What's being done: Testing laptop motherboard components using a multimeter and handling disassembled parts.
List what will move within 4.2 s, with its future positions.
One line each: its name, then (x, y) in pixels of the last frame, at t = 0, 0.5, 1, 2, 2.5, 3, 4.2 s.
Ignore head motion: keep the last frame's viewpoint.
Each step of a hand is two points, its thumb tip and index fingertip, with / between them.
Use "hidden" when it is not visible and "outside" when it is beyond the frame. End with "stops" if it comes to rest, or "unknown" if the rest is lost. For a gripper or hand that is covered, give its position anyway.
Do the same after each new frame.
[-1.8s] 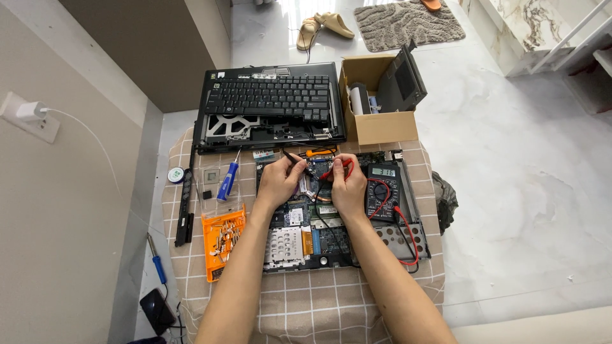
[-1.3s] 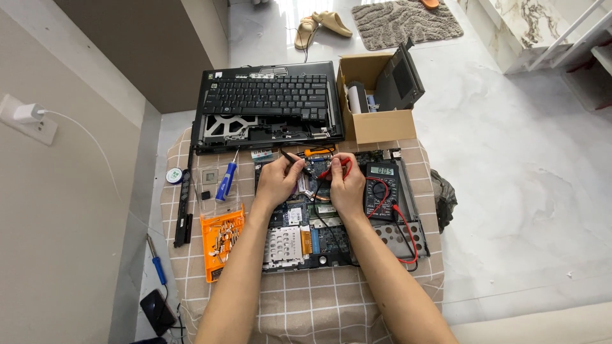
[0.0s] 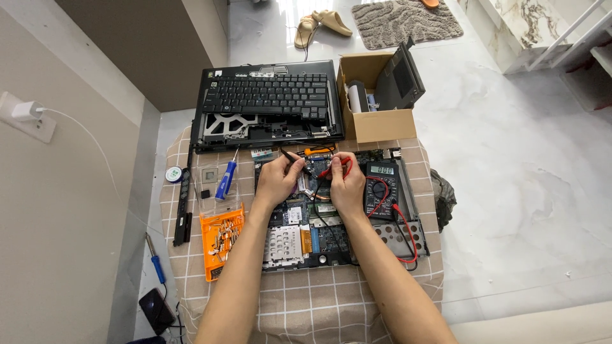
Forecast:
black digital multimeter: (381, 192) (381, 192) (381, 192) (381, 192) (381, 183) (375, 187) (386, 84)
black multimeter probe: (291, 159) (291, 159) (291, 159) (295, 166) (296, 167) (294, 173) (371, 75)
red multimeter probe: (331, 169) (330, 169) (330, 169) (326, 169) (419, 176) (410, 198) (390, 61)
left hand: (302, 160)/(304, 164) (302, 160)/(304, 164) (302, 160)/(304, 164) (302, 165)/(308, 162) (304, 170)/(309, 161) (306, 175)/(309, 168) (377, 64)/(371, 85)
right hand: (337, 159)/(333, 161) (337, 159)/(333, 161) (337, 159)/(333, 161) (308, 171)/(305, 169) (355, 199)/(394, 172) (356, 214)/(386, 181) (391, 106)/(383, 106)

